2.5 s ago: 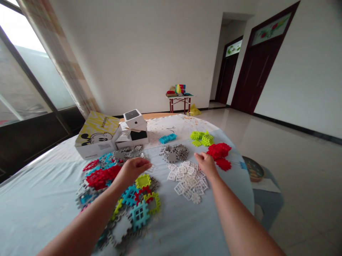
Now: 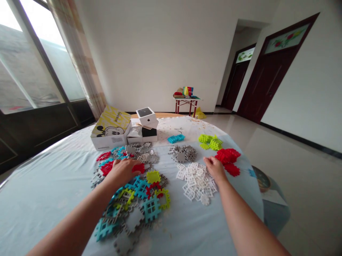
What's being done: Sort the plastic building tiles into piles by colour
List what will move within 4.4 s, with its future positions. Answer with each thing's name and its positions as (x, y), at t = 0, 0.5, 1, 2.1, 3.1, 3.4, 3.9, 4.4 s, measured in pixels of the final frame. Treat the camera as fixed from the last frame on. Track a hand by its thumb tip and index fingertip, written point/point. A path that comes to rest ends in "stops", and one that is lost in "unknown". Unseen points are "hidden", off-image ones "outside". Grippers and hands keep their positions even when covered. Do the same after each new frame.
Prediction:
solid red tile: (138, 169) hidden hidden (232, 165) hidden hidden hidden hidden
solid lime green tile: (153, 176) (153, 176) (153, 176) (153, 176) (152, 176) (151, 174) (200, 140) (201, 138)
right hand: (204, 157)/(207, 165) (205, 157)/(207, 163) (193, 164)/(195, 153) (229, 164)/(236, 158) (162, 182)/(156, 176) (156, 180)/(154, 179) (201, 143)/(201, 144) (198, 144)/(198, 142)

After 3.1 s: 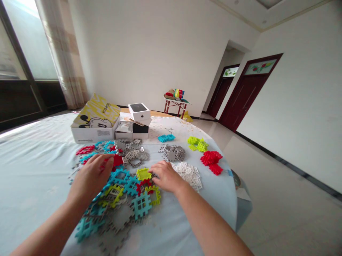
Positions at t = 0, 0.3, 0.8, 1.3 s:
solid lime green tile: (144, 174) (142, 172) (191, 142) (192, 140)
left hand: (114, 161)/(115, 158) (105, 160)/(106, 156) (106, 162)/(106, 160) (104, 162)/(104, 159)
right hand: (154, 179)/(148, 173) (147, 178)/(145, 176) (192, 144)/(191, 146) (190, 145)/(189, 143)

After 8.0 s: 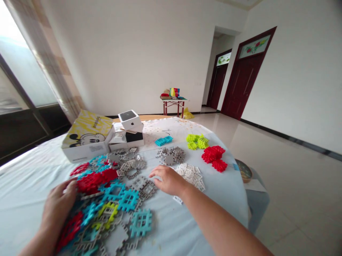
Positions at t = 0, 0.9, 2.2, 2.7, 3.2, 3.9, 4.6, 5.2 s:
grey tile: (146, 188) (166, 160) (160, 154) hidden hidden hidden hidden hidden
grey lattice tile: hidden hidden (135, 210) (136, 211) (161, 159) hidden hidden hidden
blue lattice tile: (128, 200) (128, 200) (128, 200) (128, 200) (128, 200) (128, 200) (134, 203) (156, 151)
left hand: (76, 181)/(78, 179) (96, 178)/(98, 176) (94, 178)/(96, 176) (88, 179)/(92, 176) stops
right hand: (157, 180)/(149, 179) (171, 156)/(167, 155) (166, 153)/(163, 150) (135, 224)/(125, 206) (157, 166)/(158, 156) (152, 182)/(149, 175) (139, 217)/(136, 198) (159, 157)/(160, 148)

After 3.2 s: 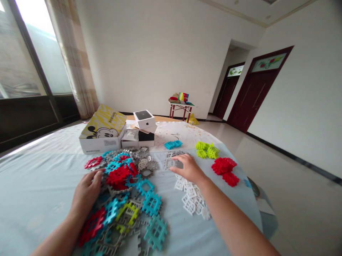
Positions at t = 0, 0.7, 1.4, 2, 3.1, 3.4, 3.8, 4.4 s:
blue lattice tile: (152, 204) (152, 204) (152, 205) (173, 154) hidden hidden hidden hidden
blue tile with round hole: (145, 187) (145, 187) (145, 187) (145, 187) (145, 187) (139, 187) (143, 169) (176, 140)
right hand: (170, 169)/(171, 160) (166, 186)/(163, 178) (151, 221)/(148, 200) (172, 160)/(173, 151) (146, 177)/(143, 171) (141, 200)/(143, 182) (150, 180)/(149, 159) (178, 142)/(181, 136)

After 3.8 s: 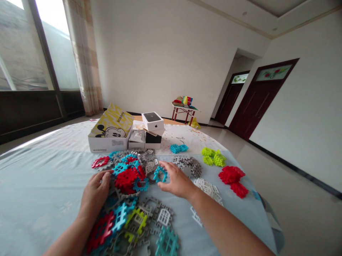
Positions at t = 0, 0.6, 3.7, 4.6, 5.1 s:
blue tile with round hole: (160, 174) (185, 144) hidden hidden hidden
solid red tile: hidden hidden (162, 183) (171, 180) (238, 184)
right hand: (160, 184)/(159, 162) (184, 146)/(187, 140) (209, 168)/(207, 161) (174, 191)/(173, 174) (238, 188)/(238, 177)

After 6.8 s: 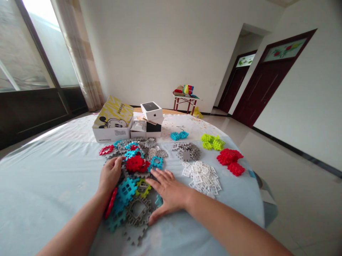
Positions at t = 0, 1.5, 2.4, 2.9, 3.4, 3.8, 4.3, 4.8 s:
red lattice tile: (111, 203) (153, 168) (178, 155) (235, 159) (227, 156) hidden hidden hidden
teal lattice tile: (159, 201) (169, 180) (169, 180) (169, 180) (169, 180) (169, 180) (173, 158) (177, 130)
left hand: (122, 158)/(126, 158) (100, 157)/(103, 154) unknown
right hand: (152, 225)/(146, 180) (153, 172)/(148, 166) (167, 166)/(169, 150) (235, 163)/(237, 153) (227, 157)/(225, 149) (175, 178)/(171, 166) (174, 167)/(173, 154) (175, 132)/(180, 130)

